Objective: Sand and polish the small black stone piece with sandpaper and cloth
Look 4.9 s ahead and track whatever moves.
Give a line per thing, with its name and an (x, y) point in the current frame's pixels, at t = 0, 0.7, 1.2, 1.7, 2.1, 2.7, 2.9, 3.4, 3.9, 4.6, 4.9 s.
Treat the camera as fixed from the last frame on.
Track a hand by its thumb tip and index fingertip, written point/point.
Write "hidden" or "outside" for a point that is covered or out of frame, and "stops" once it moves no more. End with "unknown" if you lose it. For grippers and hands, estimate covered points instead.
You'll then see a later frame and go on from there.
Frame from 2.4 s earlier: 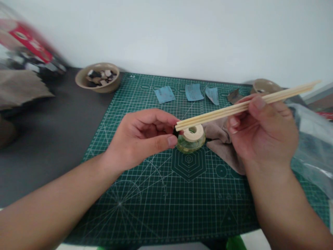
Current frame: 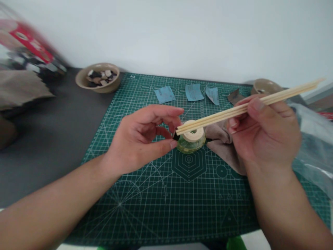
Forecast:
bundle of wooden reed sticks: (249, 106) (245, 108) (245, 107) (247, 107) (241, 109) (247, 107) (247, 107) (266, 101) (263, 107) (254, 104) (222, 99)
right hand: (249, 99)/(249, 105) (247, 101)/(247, 105) (248, 99)/(248, 104) (250, 99)/(248, 104) (245, 101)/(244, 104) (253, 100)/(251, 104) (249, 101)/(249, 104) (271, 92)/(268, 100) (270, 95)/(261, 105) (235, 112)/(239, 104) (224, 117)/(227, 106)

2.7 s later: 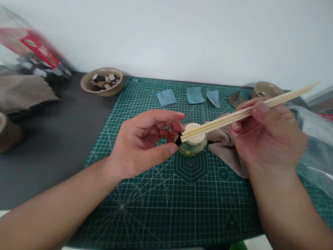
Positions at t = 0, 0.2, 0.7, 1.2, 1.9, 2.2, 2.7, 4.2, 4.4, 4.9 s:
bundle of wooden reed sticks: (249, 111) (248, 111) (267, 104) (265, 110) (256, 108) (201, 68) stops
glass diffuser bottle with wooden cap: (193, 142) (193, 142) (193, 142) (193, 142) (193, 142) (193, 142) (192, 141) (183, 109) stops
small black stone piece: (178, 140) (178, 140) (178, 140) (178, 140) (179, 141) (179, 140) (177, 138) (181, 139) (184, 141) (189, 138)
brown polishing cloth: (226, 148) (226, 148) (226, 148) (226, 148) (226, 148) (226, 148) (226, 148) (217, 162) (209, 165) (203, 168)
left hand: (181, 153)/(188, 120) (181, 152)/(187, 119) (180, 152)/(187, 119) (179, 153)/(189, 120) (180, 154)/(189, 120) (180, 153)/(188, 120) (179, 152)/(186, 118) (183, 150)/(190, 121) (184, 151)/(193, 122) (183, 151)/(197, 124)
right hand: (254, 104)/(252, 108) (250, 105)/(251, 108) (272, 96)/(269, 104) (271, 99)/(262, 109) (236, 116)/(241, 108) (226, 121)/(228, 110) (190, 159)/(190, 129) (197, 136)/(200, 135) (191, 145)/(192, 138) (186, 147)/(195, 143)

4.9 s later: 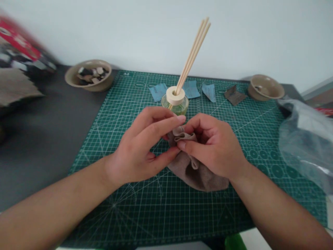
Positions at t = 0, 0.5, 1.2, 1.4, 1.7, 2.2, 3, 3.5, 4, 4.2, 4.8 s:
small black stone piece: (180, 134) (185, 131) (191, 123) (186, 127) (195, 121) (195, 120) (185, 130) (181, 138) hidden hidden hidden
brown polishing cloth: (191, 165) (181, 153) (179, 145) (158, 156) (179, 138) (176, 141) (171, 147) (173, 151) (170, 159) (169, 160) (166, 163)
left hand: (176, 147)/(188, 119) (175, 139)/(173, 145) (175, 136)/(178, 129) (172, 129)/(171, 132) (175, 136)/(178, 113) (150, 101)/(175, 121) (170, 124)/(171, 123) (179, 136)/(179, 130) (179, 139)/(171, 136) (181, 142)/(172, 135) (186, 144)/(183, 136)
right hand: (177, 143)/(187, 139) (184, 137)/(190, 122) (190, 126)/(195, 116) (187, 130)/(191, 120) (194, 121)/(198, 115) (196, 122)/(197, 116) (185, 133)/(188, 121) (184, 140)/(186, 130) (179, 143)/(179, 144) (177, 145)/(180, 142) (178, 146)/(182, 146)

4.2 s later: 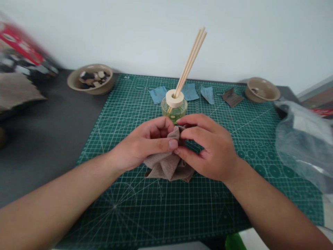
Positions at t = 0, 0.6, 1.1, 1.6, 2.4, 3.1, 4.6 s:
small black stone piece: hidden hidden hidden (184, 139) (184, 146) hidden hidden
brown polishing cloth: (169, 160) (168, 163) (170, 162) (173, 156) (171, 160) (168, 171) (167, 178)
left hand: (180, 143)/(171, 136) (185, 145)/(182, 138) (184, 143)/(180, 142) (178, 139)/(180, 136) (180, 150)/(182, 134) (183, 152)/(182, 158) (182, 155)/(157, 169)
right hand: (176, 146)/(179, 143) (177, 147)/(181, 147) (181, 143)/(178, 140) (184, 142)/(178, 139) (182, 150)/(175, 148) (183, 154)/(177, 155) (185, 161)/(175, 152)

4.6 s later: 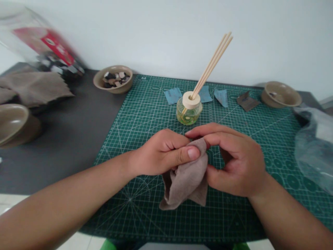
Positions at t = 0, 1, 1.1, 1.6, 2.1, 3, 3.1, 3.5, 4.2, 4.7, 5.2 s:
small black stone piece: hidden (222, 143) (237, 130) (225, 128) (200, 143) (195, 147) (195, 147) (195, 148) (193, 150) stops
brown polishing cloth: (186, 177) (189, 169) (189, 169) (189, 168) (189, 173) (187, 174) (187, 173) (187, 169) (187, 175) stops
left hand: (203, 155)/(175, 167) (193, 151)/(191, 149) (193, 149)/(191, 149) (196, 148)/(192, 148) (199, 140)/(187, 154) (197, 156)/(192, 151) (199, 156)/(192, 151) (194, 127)/(192, 141) (199, 143)/(193, 148) (198, 147)/(193, 151) (199, 146)/(194, 147)
right hand: (203, 162)/(195, 153) (218, 153)/(224, 140) (232, 142)/(231, 130) (231, 132)/(220, 132) (198, 153)/(203, 142) (194, 152)/(196, 150) (195, 151)/(197, 150) (198, 152)/(195, 146) (197, 154)/(201, 151) (196, 155)/(198, 153) (197, 154)/(198, 152)

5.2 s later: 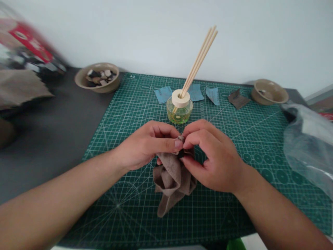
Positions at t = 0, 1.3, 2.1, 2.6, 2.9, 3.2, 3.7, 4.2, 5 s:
small black stone piece: (181, 153) (184, 145) (189, 146) (188, 148) (190, 146) (188, 143) (187, 146) (188, 154) (193, 152)
brown polishing cloth: (173, 176) (174, 166) (175, 174) (174, 173) (175, 173) (175, 168) (174, 172) (174, 178) (173, 162)
left hand: (187, 146)/(183, 148) (178, 120)/(178, 140) (192, 147)/(182, 148) (187, 144)/(174, 149) (187, 144)/(174, 148) (180, 129)/(174, 145) (184, 143)/(185, 143) (190, 157)/(176, 157) (176, 131)/(173, 130)
right hand: (186, 155)/(186, 153) (186, 151)/(187, 149) (187, 148)/(192, 151) (186, 153)/(193, 153) (189, 151)/(193, 150) (188, 148)/(191, 146) (186, 149)/(188, 149) (184, 156)/(191, 162) (186, 159)/(193, 158)

